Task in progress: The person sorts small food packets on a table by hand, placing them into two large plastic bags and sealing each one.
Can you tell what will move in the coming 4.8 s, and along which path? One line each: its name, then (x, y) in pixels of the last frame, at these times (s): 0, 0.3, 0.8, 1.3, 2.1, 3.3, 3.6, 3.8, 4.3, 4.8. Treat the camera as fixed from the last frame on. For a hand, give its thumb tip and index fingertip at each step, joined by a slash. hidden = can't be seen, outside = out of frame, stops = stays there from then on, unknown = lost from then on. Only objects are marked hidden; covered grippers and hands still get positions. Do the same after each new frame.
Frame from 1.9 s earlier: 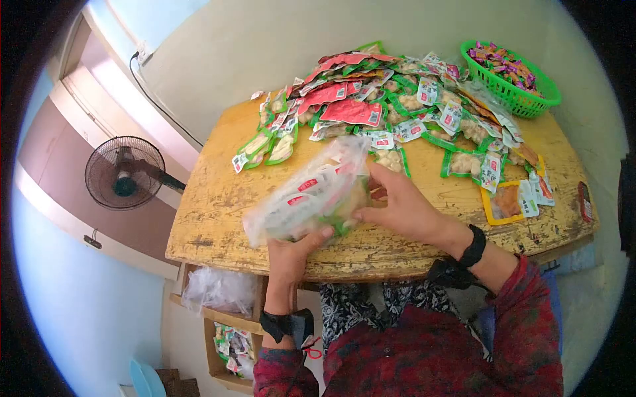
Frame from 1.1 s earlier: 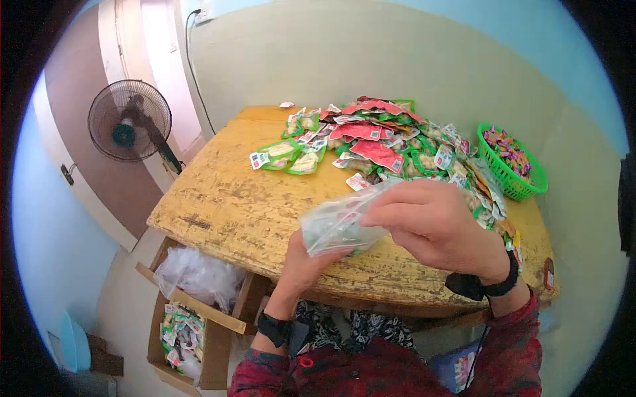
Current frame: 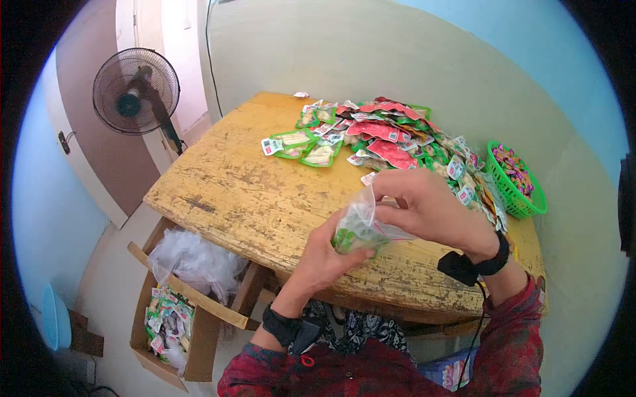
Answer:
clear zip bag filled with green food packets: (363, 224) (379, 219) (382, 221) (389, 219) (384, 213) (388, 223) (378, 226) (380, 225) (377, 234) (378, 234)
right hand: (378, 212)/(379, 205) (413, 199)/(406, 188) (428, 210)/(426, 205) (443, 206)/(442, 201) (428, 211)/(434, 199) (409, 210)/(401, 207) (403, 212)/(399, 209) (402, 204)/(406, 201) (394, 220)/(399, 213) (385, 208)/(387, 203)

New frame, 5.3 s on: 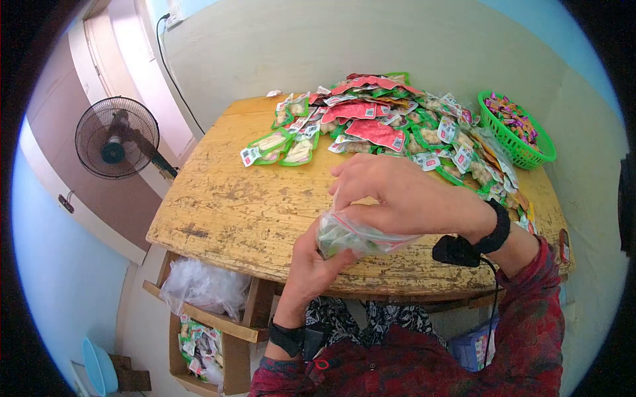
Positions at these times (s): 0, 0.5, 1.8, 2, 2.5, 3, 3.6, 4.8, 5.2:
clear zip bag filled with green food packets: (358, 234) (356, 213) (367, 214) (371, 216) (374, 218) (364, 213) (361, 208) (350, 213) (351, 211)
green-edged food packet with white label: (301, 149) (301, 149) (301, 149) (301, 149) (293, 145) (344, 123) (389, 144) (349, 203) hidden
right hand: (349, 215)/(345, 209) (476, 98)/(455, 104) (389, 125)/(385, 123) (341, 134)/(329, 131) (314, 137)/(305, 134) (361, 105)/(363, 105) (433, 106)/(418, 97) (377, 194)/(365, 177) (389, 190)/(389, 183)

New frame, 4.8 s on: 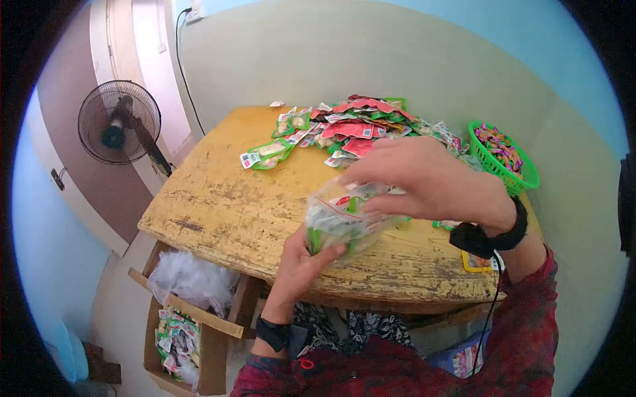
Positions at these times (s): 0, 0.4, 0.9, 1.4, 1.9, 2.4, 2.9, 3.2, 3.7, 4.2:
clear zip bag filled with green food packets: (346, 216) (346, 216) (347, 211) (348, 220) (358, 204) (369, 190) (380, 185) (383, 185) (373, 192) (360, 195)
left hand: (346, 246)/(338, 220) (344, 244)/(335, 220) (344, 245)/(336, 222) (341, 246)/(334, 221) (337, 217)/(320, 184) (316, 175)/(317, 165) (302, 151)/(305, 145) (305, 149)/(310, 146) (354, 233)/(285, 161) (353, 228)/(338, 209)
right hand: (373, 198)/(365, 183) (382, 199)/(382, 192) (386, 196)/(378, 178) (397, 208)/(388, 181) (398, 175)/(394, 161) (412, 146)/(404, 145) (428, 147)/(420, 140) (426, 149)/(419, 139) (410, 154)/(401, 149) (400, 153)/(394, 147)

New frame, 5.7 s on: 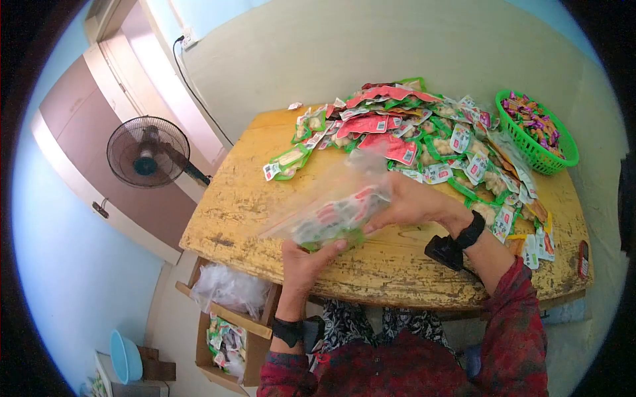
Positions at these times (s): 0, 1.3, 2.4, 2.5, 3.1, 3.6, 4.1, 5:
clear zip bag filled with green food packets: (333, 206) (353, 199) (360, 196) (357, 197) (357, 194) (357, 194) (357, 196) (357, 205)
left hand: (340, 242)/(327, 214) (286, 186)/(288, 176) (295, 176)/(288, 171) (280, 181)/(274, 178) (281, 172)/(285, 171) (278, 176)/(283, 175) (307, 176)/(286, 143) (309, 204)/(293, 174)
right hand: (366, 232)/(348, 197) (392, 146)/(388, 146) (398, 142)/(392, 139) (397, 141)/(392, 141) (408, 127)/(407, 137) (409, 128)/(410, 139) (412, 127)/(413, 137) (394, 154)/(403, 160)

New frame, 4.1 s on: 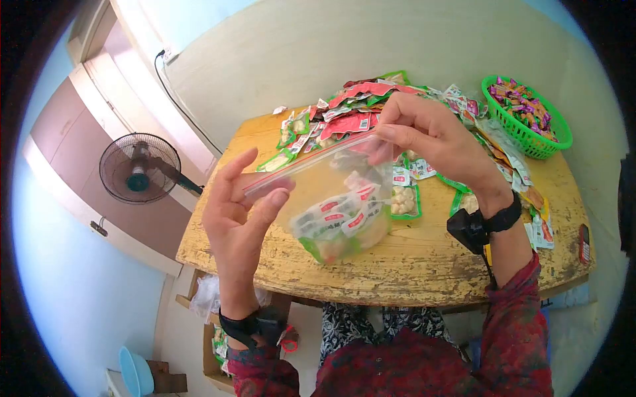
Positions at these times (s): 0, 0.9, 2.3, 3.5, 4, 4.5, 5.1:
clear zip bag filled with green food packets: (331, 203) (338, 210) (342, 227) (580, 297) (534, 349) (524, 342) (519, 339)
left hand: (279, 188)/(258, 156) (289, 213)/(273, 184) (333, 255)/(317, 229) (343, 268)/(333, 227) (347, 265)/(343, 232) (373, 256)/(355, 231) (339, 257)/(324, 232)
right hand: (384, 127)/(387, 136) (373, 155)/(383, 159) (355, 214)/(341, 196) (595, 296)/(594, 285) (540, 348)/(542, 343) (532, 336)/(533, 335) (532, 321)/(532, 324)

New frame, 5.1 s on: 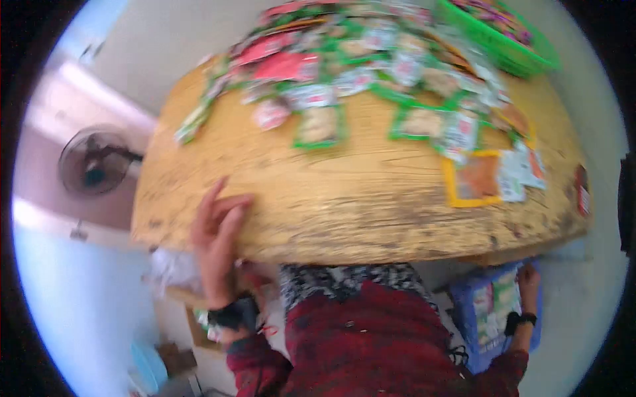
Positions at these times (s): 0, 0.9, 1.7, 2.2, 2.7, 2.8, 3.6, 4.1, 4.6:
empty clear zip bag: hidden hidden (127, 219) (228, 208) (242, 226) (242, 225) (244, 222) (238, 202) (223, 212)
left hand: (238, 209)/(223, 181) (150, 294)/(143, 296) (124, 276)/(131, 275) (232, 261)/(212, 218) (193, 213)/(177, 197) (188, 222)/(173, 207) (242, 228)/(232, 200) (234, 225)/(210, 198) (292, 208)/(260, 209)
right hand: (520, 269)/(520, 272) (316, 317)/(317, 313) (246, 322)/(230, 295) (217, 183)/(205, 152) (281, 220)/(243, 192) (291, 217)/(265, 193) (275, 170)/(266, 164) (283, 157)/(276, 154) (292, 67)/(298, 52)

